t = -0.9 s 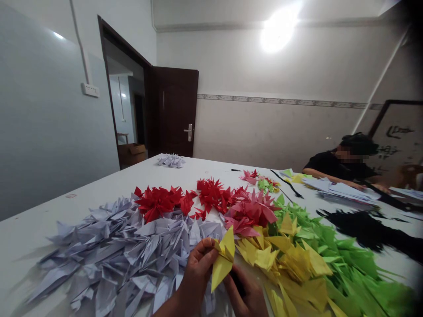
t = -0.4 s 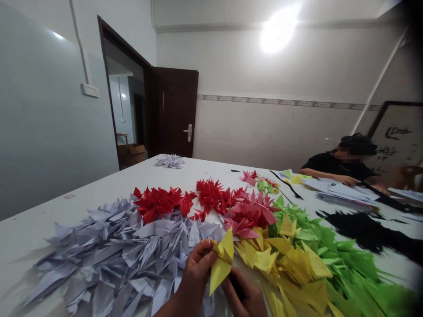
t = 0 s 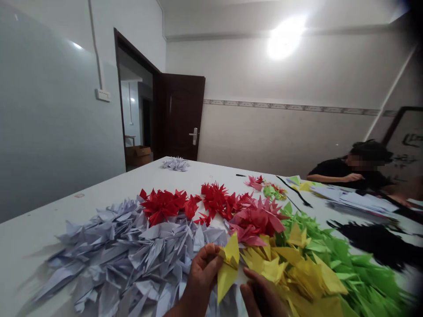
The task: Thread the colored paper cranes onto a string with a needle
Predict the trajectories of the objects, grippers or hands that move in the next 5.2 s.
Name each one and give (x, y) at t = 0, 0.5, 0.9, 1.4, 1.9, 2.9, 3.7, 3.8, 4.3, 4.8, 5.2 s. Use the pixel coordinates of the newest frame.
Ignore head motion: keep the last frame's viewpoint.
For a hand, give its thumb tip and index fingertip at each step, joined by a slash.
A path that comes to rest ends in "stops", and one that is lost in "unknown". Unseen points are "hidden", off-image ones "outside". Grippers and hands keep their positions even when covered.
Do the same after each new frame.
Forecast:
yellow paper crane: (228, 263) (249, 276) outside outside stops
yellow paper crane: hidden hidden outside outside outside (249, 280) (229, 255) (227, 256) (224, 250) (251, 273) outside
small black thread snips: (254, 298) (268, 302) outside outside outside (260, 313) (241, 292) (239, 293) (238, 284) outside outside
left hand: (223, 258)/(221, 255) (232, 273)/(231, 257) outside outside/(291, 314) outside (235, 291)/(243, 272) (222, 270)/(221, 248) (222, 268)/(221, 248) (220, 258)/(210, 240) (234, 297)/(233, 272) (236, 310)/(247, 310)

